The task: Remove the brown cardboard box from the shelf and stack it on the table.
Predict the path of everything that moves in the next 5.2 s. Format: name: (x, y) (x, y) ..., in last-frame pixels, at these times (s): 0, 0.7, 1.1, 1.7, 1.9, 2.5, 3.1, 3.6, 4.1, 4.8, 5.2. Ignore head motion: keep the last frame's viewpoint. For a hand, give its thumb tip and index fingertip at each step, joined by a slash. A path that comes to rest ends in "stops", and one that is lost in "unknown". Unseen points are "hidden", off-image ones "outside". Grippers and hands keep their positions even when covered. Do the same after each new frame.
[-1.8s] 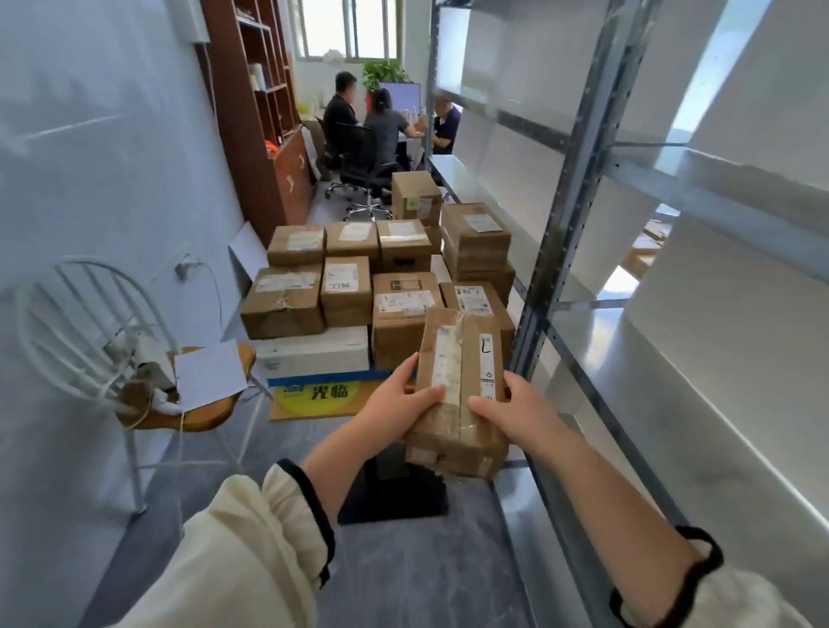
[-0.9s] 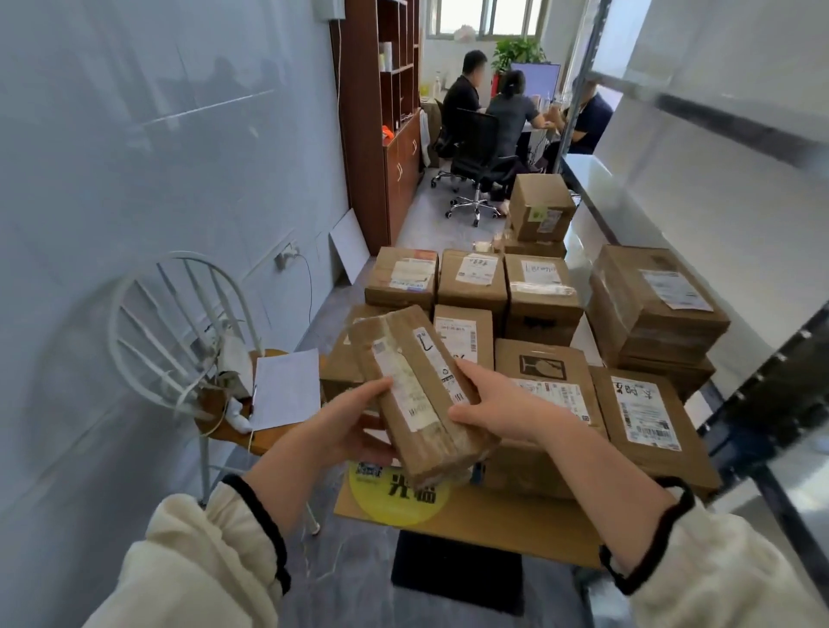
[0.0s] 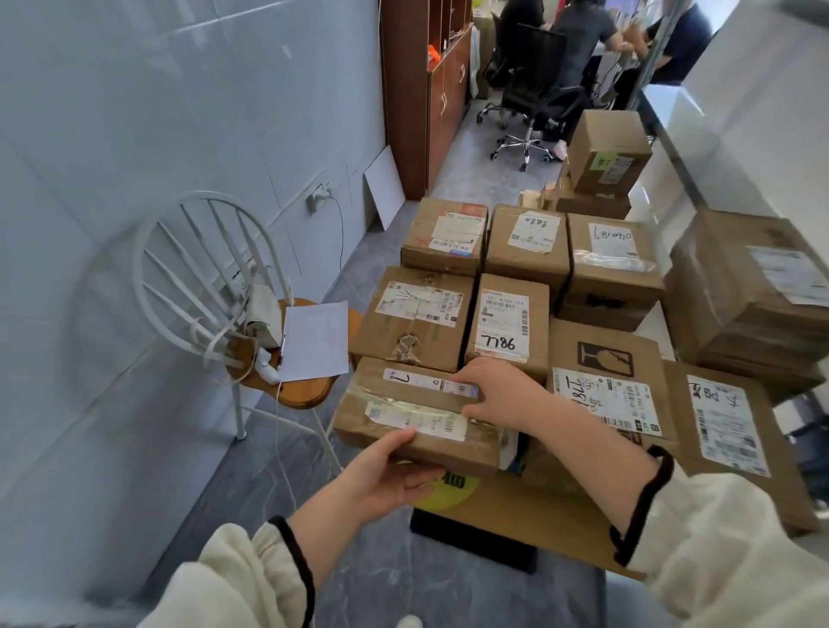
small cardboard box with yellowish tape: (418, 412) (435, 413) (434, 414) (435, 414) (436, 413) (439, 413) (440, 412) (433, 376) (487, 274) (520, 189) (451, 191)
left hand: (419, 435)/(424, 436) (437, 435)/(437, 434) (439, 435)/(439, 438) (441, 438)/(440, 435) (442, 438)/(442, 435) (444, 437)/(446, 435) (446, 437)/(447, 437) (410, 388)/(422, 412) (464, 275)/(443, 284) (492, 195)/(483, 196) (425, 195)/(425, 200)
right hand: (455, 407)/(444, 376) (479, 409)/(465, 372) (481, 405)/(472, 379) (484, 403)/(473, 378) (487, 402)/(477, 382) (491, 401)/(481, 384) (491, 402)/(481, 379) (481, 358)/(474, 357) (519, 307)/(514, 282) (528, 226)/(534, 191) (453, 213)/(462, 194)

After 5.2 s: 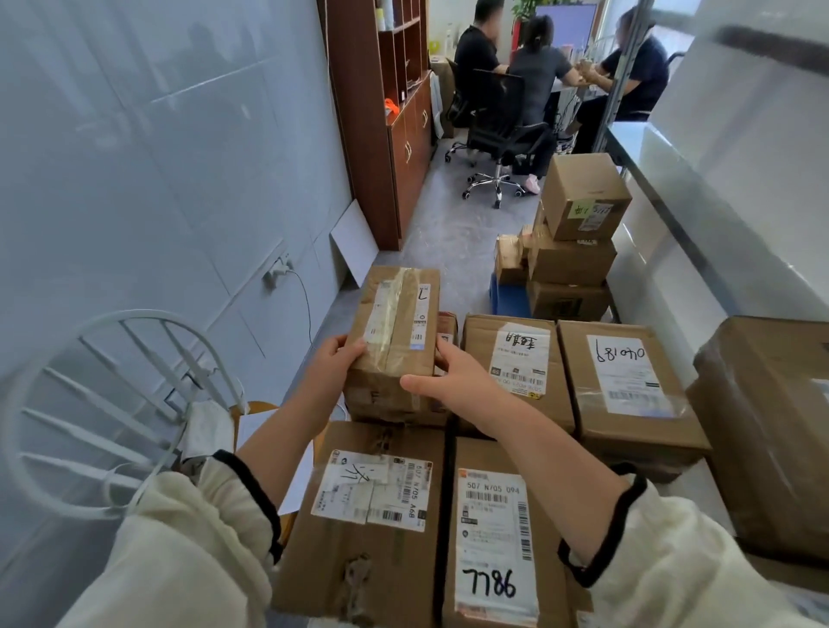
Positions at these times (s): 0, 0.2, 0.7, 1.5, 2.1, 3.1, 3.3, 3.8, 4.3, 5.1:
left hand: (363, 339)/(365, 338) (360, 335)/(360, 334) (340, 311)/(323, 286) outside unknown
right hand: (398, 375)/(413, 332) (391, 372)/(409, 324) (421, 368)/(457, 320) unknown

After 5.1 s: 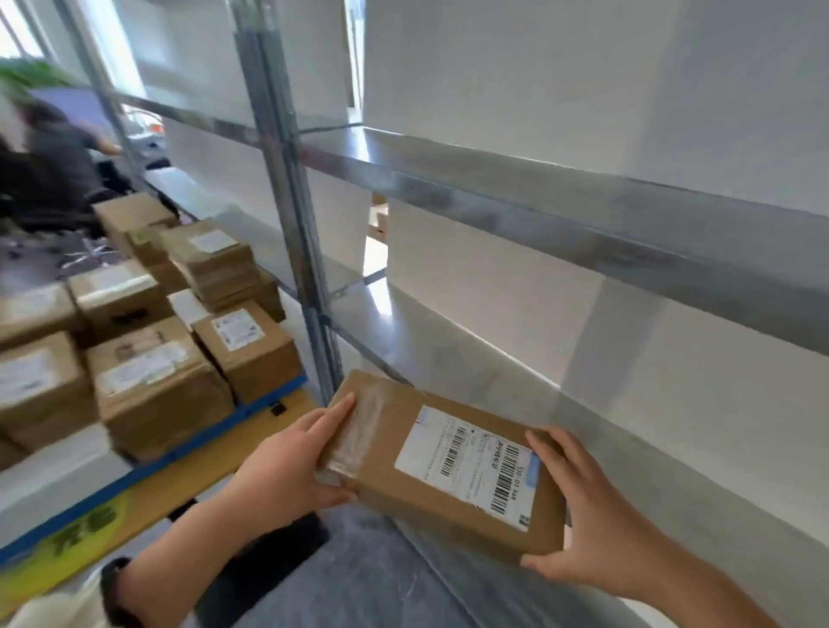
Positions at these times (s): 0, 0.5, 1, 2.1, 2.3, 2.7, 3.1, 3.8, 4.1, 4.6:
long cardboard box with blue-cornered barcode label: (443, 464) (217, 395) (140, 368) outside outside outside outside outside stops
left hand: (369, 492)/(355, 376) (132, 437)/(91, 354) (67, 406)/(3, 349) outside outside outside outside outside outside (386, 409)/(403, 335)
right hand: (509, 559)/(527, 415) (255, 413)/(252, 327) (184, 362)/(160, 302) outside outside (11, 468)/outside (10, 466)/outside outside/(6, 344) (98, 362)/(149, 294) (506, 463)/(559, 378)

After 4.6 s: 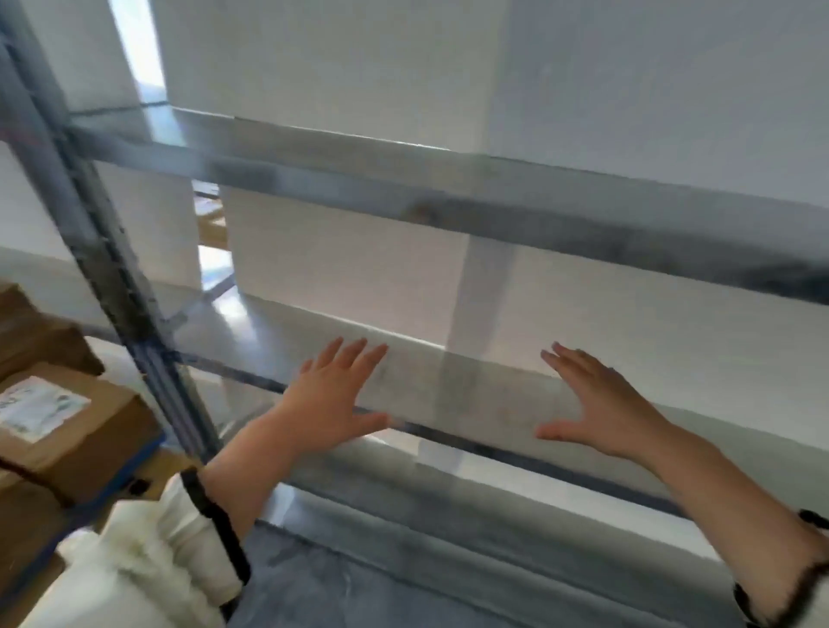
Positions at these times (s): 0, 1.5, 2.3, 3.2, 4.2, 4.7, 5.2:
cardboard box with zipper strip and red print: hidden outside outside (578, 450) outside outside outside
left hand: (402, 414)/(386, 335) outside outside (524, 481)/(474, 374) outside outside outside
right hand: (527, 428)/(541, 342) outside outside (628, 522)/(576, 392) (7, 496)/outside outside outside

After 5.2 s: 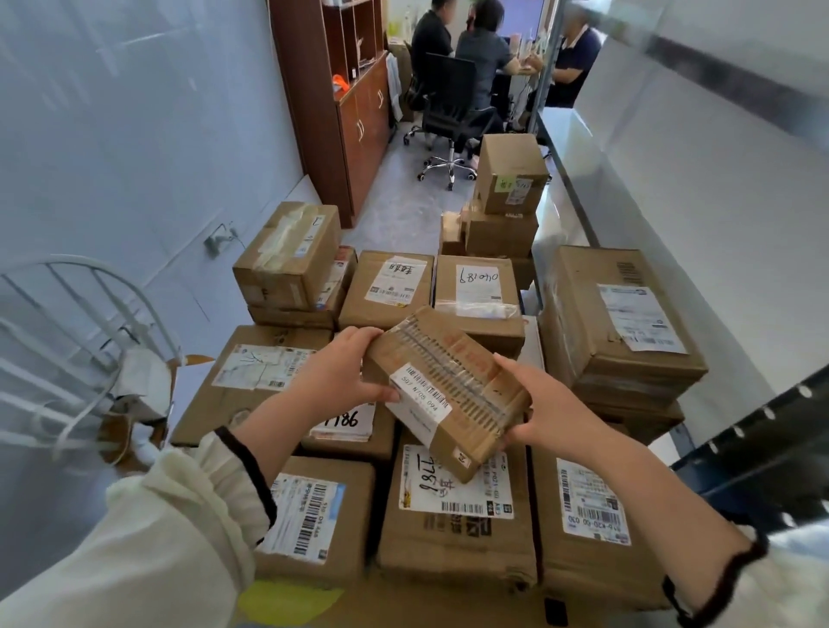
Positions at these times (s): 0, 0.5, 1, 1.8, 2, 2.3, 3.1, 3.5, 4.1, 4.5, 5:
cardboard box with zipper strip and red print: (446, 391) (454, 371) (420, 368) (247, 344) (238, 337) (253, 340) stops
left hand: (401, 392)/(385, 325) (419, 372)/(391, 324) (391, 394)/(349, 353) (201, 376)/(183, 330) (194, 364)/(184, 319) (213, 361)/(204, 318) (221, 363)/(212, 319) (224, 323)/(204, 247) (463, 490)/(488, 380) unknown
right hand: (486, 440)/(490, 348) (507, 396)/(514, 331) (496, 363)/(470, 362) (276, 370)/(286, 332) (266, 361)/(280, 326) (272, 365)/(294, 331) (280, 364)/(302, 326) (342, 376)/(378, 295) (527, 597)/(617, 488) unknown

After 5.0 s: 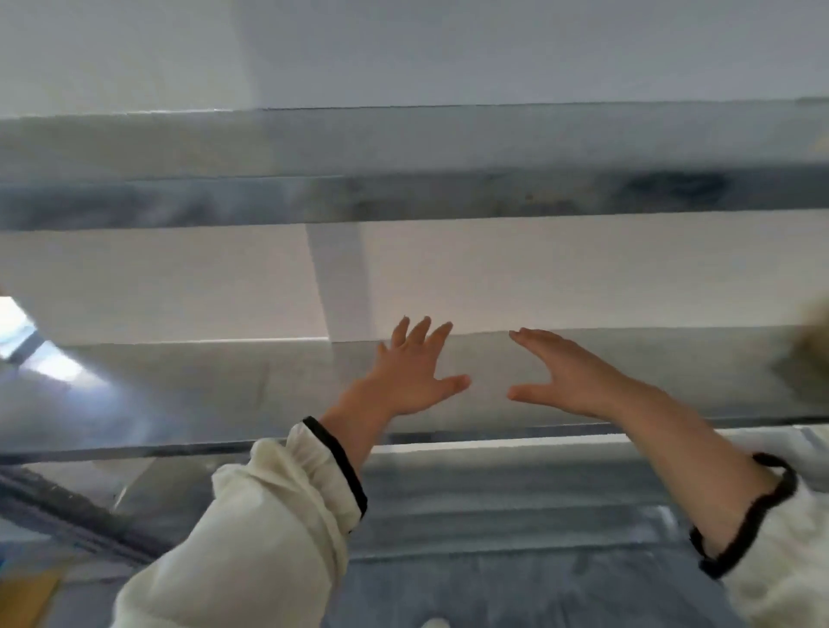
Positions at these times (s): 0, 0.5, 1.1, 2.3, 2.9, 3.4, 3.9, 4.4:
small cardboard box with handwritten label: hidden outside outside outside (579, 478) outside outside hidden
left hand: (470, 375)/(449, 318) (680, 369)/(676, 321) outside (771, 322)/(756, 261) (445, 479)/(403, 392) outside outside unknown
right hand: (500, 389)/(507, 325) (740, 384)/(758, 340) outside outside (551, 462)/(498, 410) (202, 562)/(95, 556) outside outside

